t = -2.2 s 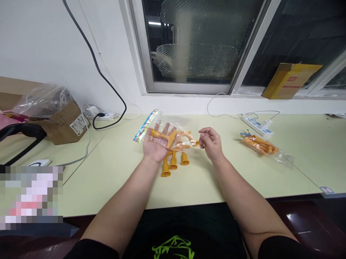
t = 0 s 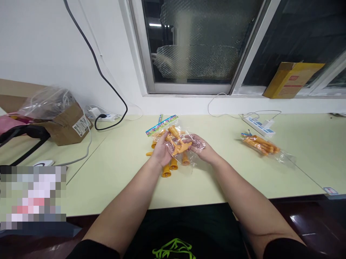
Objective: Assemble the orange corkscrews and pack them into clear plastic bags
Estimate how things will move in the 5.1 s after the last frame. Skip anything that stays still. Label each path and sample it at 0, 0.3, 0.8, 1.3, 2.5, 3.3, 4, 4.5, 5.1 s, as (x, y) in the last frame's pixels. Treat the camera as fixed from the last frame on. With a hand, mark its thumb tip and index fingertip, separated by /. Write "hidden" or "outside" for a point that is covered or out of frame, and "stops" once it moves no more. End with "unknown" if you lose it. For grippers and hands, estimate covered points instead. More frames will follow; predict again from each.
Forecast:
clear plastic bag with colorful header: (174, 138) (177, 140) (164, 134) (164, 134) (173, 137) (173, 137) (170, 136) (163, 131) (163, 132)
orange corkscrew: (181, 146) (180, 145) (164, 135) (165, 136) hidden hidden hidden hidden hidden
orange corkscrew: (185, 158) (185, 158) (185, 158) (192, 154) (184, 139) (179, 141) hidden hidden hidden
orange corkscrew: (174, 163) (174, 163) (174, 163) (174, 163) (174, 163) (174, 163) (174, 163) (172, 158) (188, 156)
left hand: (169, 132)/(180, 132) (172, 133)/(183, 135) (150, 130)/(161, 126) (153, 130)/(163, 127) (170, 134)/(179, 132) (172, 133)/(182, 133) (165, 132)/(174, 129) (153, 128)/(163, 123) (150, 128)/(161, 123)
right hand: (187, 147)/(185, 139) (187, 144)/(185, 137) (194, 140)/(194, 140) (197, 154)/(192, 151) (191, 140)/(190, 137) (192, 147)/(190, 145) (197, 138)/(199, 142) (172, 178)/(167, 172) (189, 156)/(187, 153)

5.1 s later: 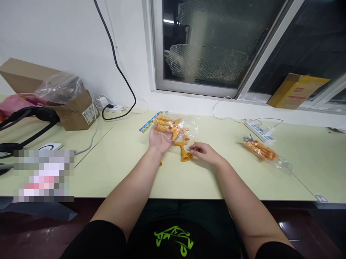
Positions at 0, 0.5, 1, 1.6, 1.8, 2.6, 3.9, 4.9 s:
clear plastic bag with colorful header: (170, 127) (171, 128) (174, 128) (169, 127) (169, 127) (174, 129) (181, 134) (181, 133)
orange corkscrew: (191, 153) (206, 141) (202, 146) (204, 139) (205, 139) (197, 142) (195, 138) (196, 144)
left hand: (158, 123)/(169, 119) (161, 123)/(170, 119) (164, 123)/(174, 120) (160, 123)/(168, 119) (160, 123)/(169, 119) (163, 123)/(175, 121) (176, 130)/(187, 129) (171, 127)/(184, 128)
right hand: (192, 153)/(190, 150) (201, 144)/(201, 141) (200, 144)/(198, 146) (203, 137)/(204, 141) (205, 135)/(202, 142) (199, 145)/(198, 142) (203, 144)/(197, 135) (206, 149)/(201, 147)

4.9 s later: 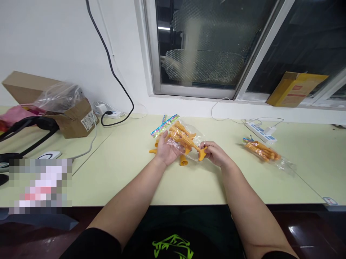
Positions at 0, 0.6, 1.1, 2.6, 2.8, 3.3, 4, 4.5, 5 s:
clear plastic bag with colorful header: (178, 137) (178, 135) (176, 135) (176, 135) (173, 134) (164, 132) (162, 133) (169, 134) (167, 135)
orange corkscrew: (195, 147) (190, 143) (187, 145) (180, 143) (177, 140) (167, 137) hidden hidden hidden
orange corkscrew: (183, 160) (183, 160) (183, 160) (183, 160) (183, 160) (183, 152) (206, 144) (200, 155) (198, 136)
left hand: (168, 131)/(182, 132) (180, 137)/(184, 136) (185, 139)/(187, 138) (177, 133)/(185, 134) (168, 129)/(181, 130) (157, 127)/(166, 125) (157, 128)/(166, 127) (167, 131)/(175, 131) (162, 131)/(171, 128)
right hand: (204, 152)/(200, 150) (197, 144)/(197, 138) (194, 148)/(193, 142) (193, 146)/(190, 140) (200, 142)/(198, 139) (180, 162)/(180, 161) (206, 144)/(203, 139) (197, 148)/(197, 143) (206, 141)/(212, 139)

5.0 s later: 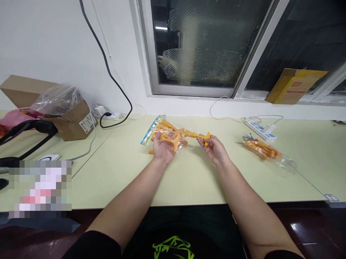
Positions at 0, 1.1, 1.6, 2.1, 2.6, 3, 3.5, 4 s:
clear plastic bag with colorful header: (165, 135) (169, 135) (171, 134) (175, 135) (179, 138) stops
orange corkscrew: (197, 136) (191, 141) (190, 140) (193, 142) (193, 139) (190, 140) (192, 141) hidden
left hand: (160, 131)/(170, 129) (171, 134)/(177, 132) (169, 133)/(178, 131) (177, 136)/(183, 135) (178, 136)/(185, 135) (182, 137)/(187, 136) (185, 138)/(190, 137) (188, 140)/(189, 137)
right hand: (205, 140)/(211, 138) (196, 141)/(191, 141) (192, 147)/(188, 139) (195, 142)/(190, 140) (195, 142)/(191, 136) (191, 146)/(187, 136) (192, 147)/(190, 138) (194, 142)/(192, 135)

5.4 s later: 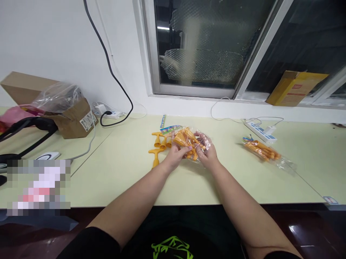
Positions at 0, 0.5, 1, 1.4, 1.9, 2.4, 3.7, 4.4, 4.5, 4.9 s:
clear plastic bag with colorful header: (185, 141) (182, 141) (178, 142) (177, 141) (174, 140) (174, 140) (180, 144) (204, 149) (207, 156) (202, 166)
left hand: (193, 148)/(188, 138) (191, 145)/(189, 138) (184, 137)/(187, 137) (181, 136)/(185, 135) (173, 132)/(178, 132) (169, 132)/(175, 132) (173, 133)/(184, 133) (191, 149)/(183, 134) (195, 159)/(190, 135) (199, 161)/(200, 148)
right hand: (197, 145)/(195, 133) (195, 149)/(192, 137) (192, 150)/(184, 151) (187, 159)/(189, 139) (188, 156)/(194, 135) (194, 160)/(199, 151) (198, 146)/(197, 148) (217, 132)/(217, 136) (210, 136)/(210, 140) (208, 135)/(202, 136)

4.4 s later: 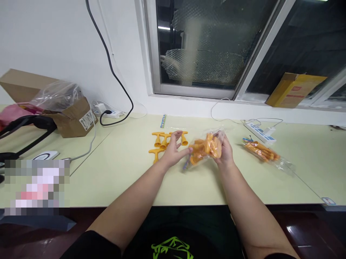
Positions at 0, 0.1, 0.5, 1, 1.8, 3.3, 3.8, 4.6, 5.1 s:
clear plastic bag with colorful header: (204, 149) (208, 157) (202, 166) (194, 154) (199, 148) (195, 143) (191, 143) (194, 144) (222, 134)
left hand: (192, 149)/(183, 134) (196, 159)/(191, 135) (200, 161)/(200, 148) (192, 145)/(186, 146) (191, 146)/(185, 143) (190, 142)/(190, 137) (190, 141)/(189, 137) (184, 137)/(182, 137) (190, 146)/(186, 139)
right hand: (218, 133)/(218, 137) (211, 136)/(210, 140) (209, 135)/(202, 136) (204, 137)/(201, 140) (220, 131)/(213, 136) (215, 132)/(215, 136) (207, 135)/(202, 137) (210, 133)/(208, 138) (238, 130)/(233, 132)

